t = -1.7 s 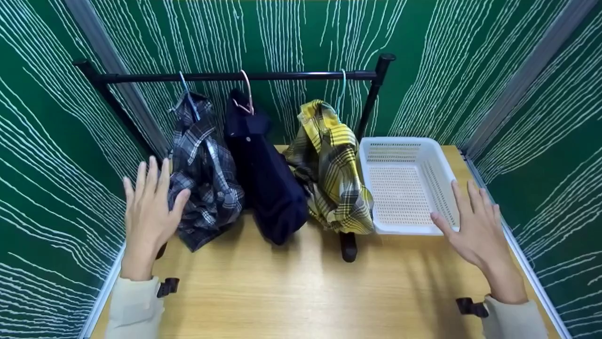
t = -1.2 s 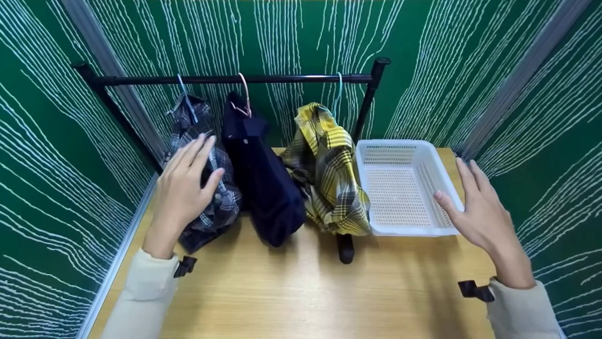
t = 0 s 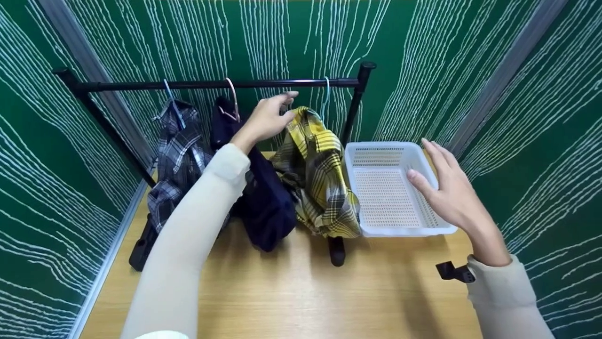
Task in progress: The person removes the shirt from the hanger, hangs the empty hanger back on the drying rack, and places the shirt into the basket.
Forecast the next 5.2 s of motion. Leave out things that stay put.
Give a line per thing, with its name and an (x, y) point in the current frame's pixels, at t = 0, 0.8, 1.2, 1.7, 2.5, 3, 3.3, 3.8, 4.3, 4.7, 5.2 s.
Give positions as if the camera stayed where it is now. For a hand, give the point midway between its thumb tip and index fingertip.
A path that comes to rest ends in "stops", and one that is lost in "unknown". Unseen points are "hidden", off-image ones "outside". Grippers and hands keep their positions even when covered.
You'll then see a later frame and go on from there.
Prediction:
yellow plaid shirt: (316, 176) (319, 175) (323, 178) (329, 180) (338, 174) (345, 177) (347, 185) (354, 190) stops
turquoise wire hanger: (325, 107) (325, 111) (323, 127) (326, 131) (332, 120) (346, 131) (352, 141) (358, 151) (359, 151) (360, 151) (353, 152)
left hand: (309, 100) (314, 108) (309, 119) (306, 122) (304, 110) (316, 118) (318, 130) (320, 144) (316, 147) (326, 145) (350, 143)
right hand: (428, 153) (413, 161) (414, 163) (408, 162) (415, 153) (409, 153) (403, 160) (410, 168) (412, 161) (407, 167) (401, 166)

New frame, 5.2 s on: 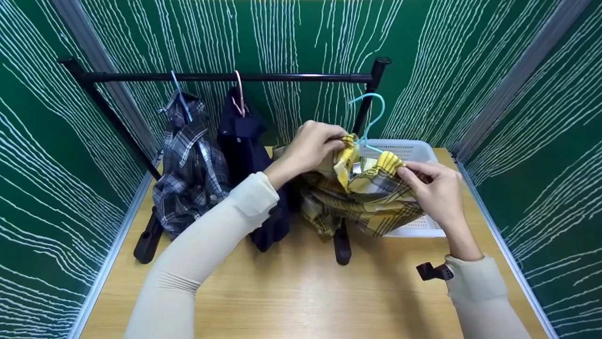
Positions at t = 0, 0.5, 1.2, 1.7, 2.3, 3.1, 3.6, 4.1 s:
yellow plaid shirt: (360, 191) (358, 190) (354, 187) (361, 186) (363, 184) (348, 188) (350, 191) (347, 196)
turquoise wire hanger: (363, 151) (363, 147) (363, 145) (360, 143) (355, 141) (359, 152) (362, 155) (364, 160)
left hand: (360, 141) (370, 139) (372, 133) (363, 129) (356, 125) (357, 126) (363, 130) (369, 137)
right hand: (412, 166) (410, 162) (407, 166) (428, 180) (440, 192) (440, 185) (420, 157) (402, 163)

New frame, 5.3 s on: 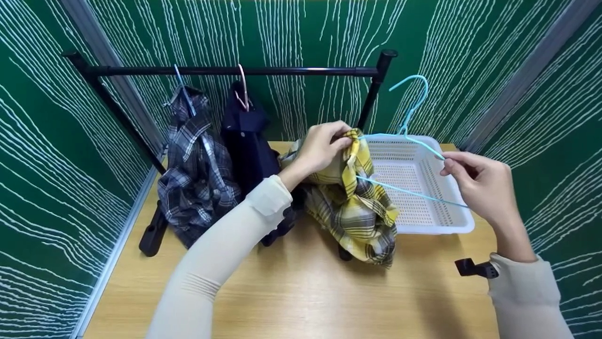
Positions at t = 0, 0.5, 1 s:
turquoise wire hanger: (400, 158) (412, 160) (420, 161)
left hand: (364, 136) (347, 142) (334, 148)
right hand: (454, 158) (469, 158) (478, 158)

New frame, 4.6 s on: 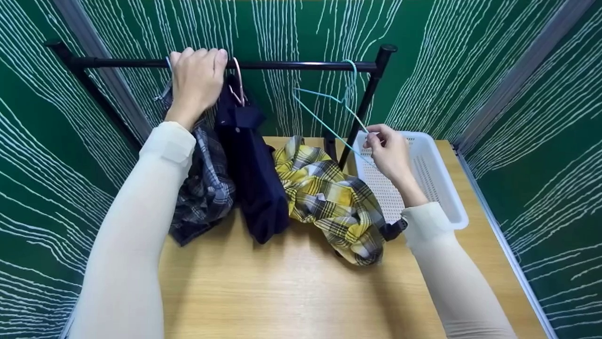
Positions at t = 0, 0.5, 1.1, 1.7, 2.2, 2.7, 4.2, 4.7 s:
turquoise wire hanger: (340, 120) (332, 122) (343, 125) (347, 133) stops
left hand: (233, 60) (233, 60) (233, 60) (244, 55) (325, 133) (332, 162) (322, 190) (318, 185)
right hand: (379, 130) (377, 137) (390, 144) (397, 149) (412, 162) (405, 180) (343, 203) (346, 200)

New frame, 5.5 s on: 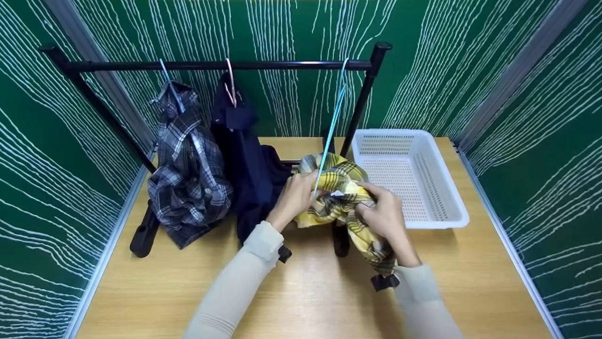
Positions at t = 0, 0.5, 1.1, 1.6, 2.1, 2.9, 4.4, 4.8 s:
yellow plaid shirt: (340, 200) (366, 198) (407, 168) (401, 187) (396, 186) (393, 184) (388, 188) (388, 188)
left hand: (333, 183) (363, 185) (406, 165) (404, 194) (401, 200) (401, 201) (334, 210) (321, 224)
right hand: (371, 192) (402, 186) (455, 156) (433, 181) (420, 194) (419, 195) (414, 174) (413, 170)

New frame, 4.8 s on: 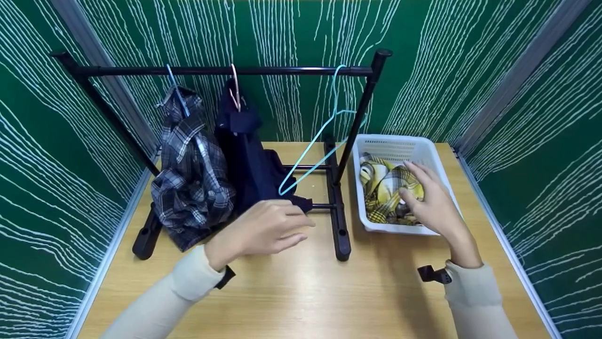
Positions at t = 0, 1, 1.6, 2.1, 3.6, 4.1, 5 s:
navy buttoned shirt: (252, 171) (252, 171) (252, 171) (257, 174) (279, 181) (294, 179) (308, 172)
pink hanger: (238, 105) (238, 105) (238, 105) (238, 105) (273, 111) (287, 113) (297, 102)
left hand: (323, 226) (237, 96) (238, 83) (244, 99) (268, 109) (273, 111) (279, 100)
right hand: (413, 174) (405, 166) (403, 168) (402, 171) (394, 173) (374, 168) (378, 147)

